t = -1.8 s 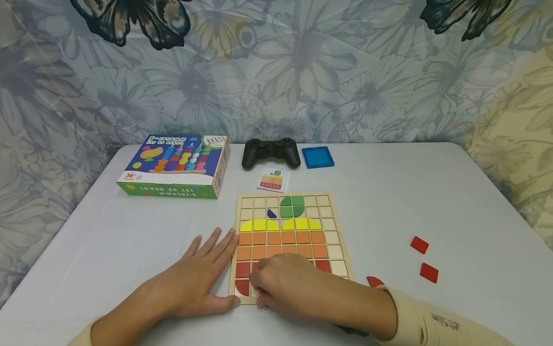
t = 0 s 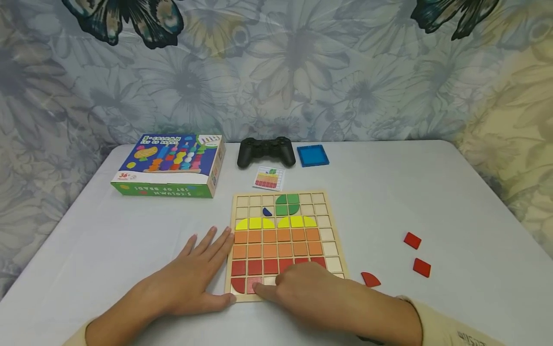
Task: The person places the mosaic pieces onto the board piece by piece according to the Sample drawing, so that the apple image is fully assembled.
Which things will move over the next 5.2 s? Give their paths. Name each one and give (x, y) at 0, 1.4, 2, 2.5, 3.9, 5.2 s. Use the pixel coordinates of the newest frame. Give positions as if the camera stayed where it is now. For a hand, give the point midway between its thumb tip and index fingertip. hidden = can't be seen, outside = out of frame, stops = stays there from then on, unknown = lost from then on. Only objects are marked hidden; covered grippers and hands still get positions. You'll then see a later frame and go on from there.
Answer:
red square tile: hidden (356, 272) (321, 265) (280, 282) (271, 284) (271, 284)
red square tile: (412, 240) (412, 240) (412, 240) (412, 240) hidden (361, 248)
right hand: (277, 303) (360, 279) (324, 273) (293, 284) (401, 239) (369, 253)

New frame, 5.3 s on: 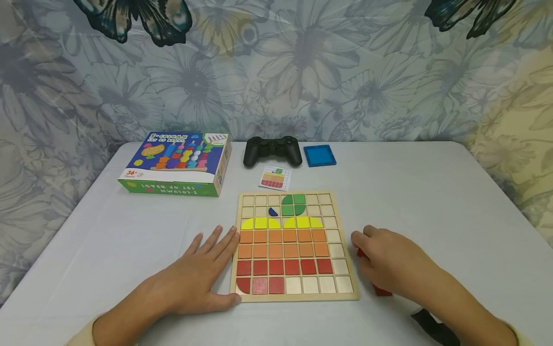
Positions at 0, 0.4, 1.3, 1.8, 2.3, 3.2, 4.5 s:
red square tile: (360, 253) hidden hidden (294, 284) stops
red square tile: (431, 272) (431, 272) (431, 272) hidden hidden (363, 268) (310, 284)
right hand: (369, 258) (330, 271) (303, 294) (385, 265) (433, 264) (363, 278) (359, 283)

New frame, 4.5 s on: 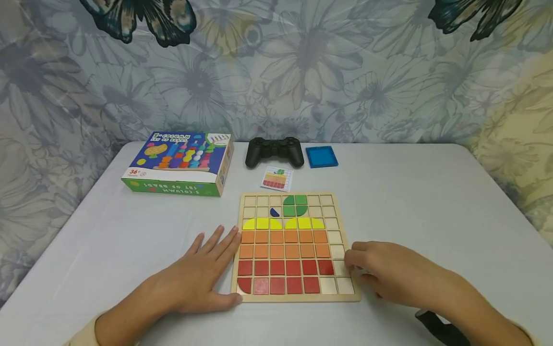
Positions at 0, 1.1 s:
right hand: (360, 285) (384, 285)

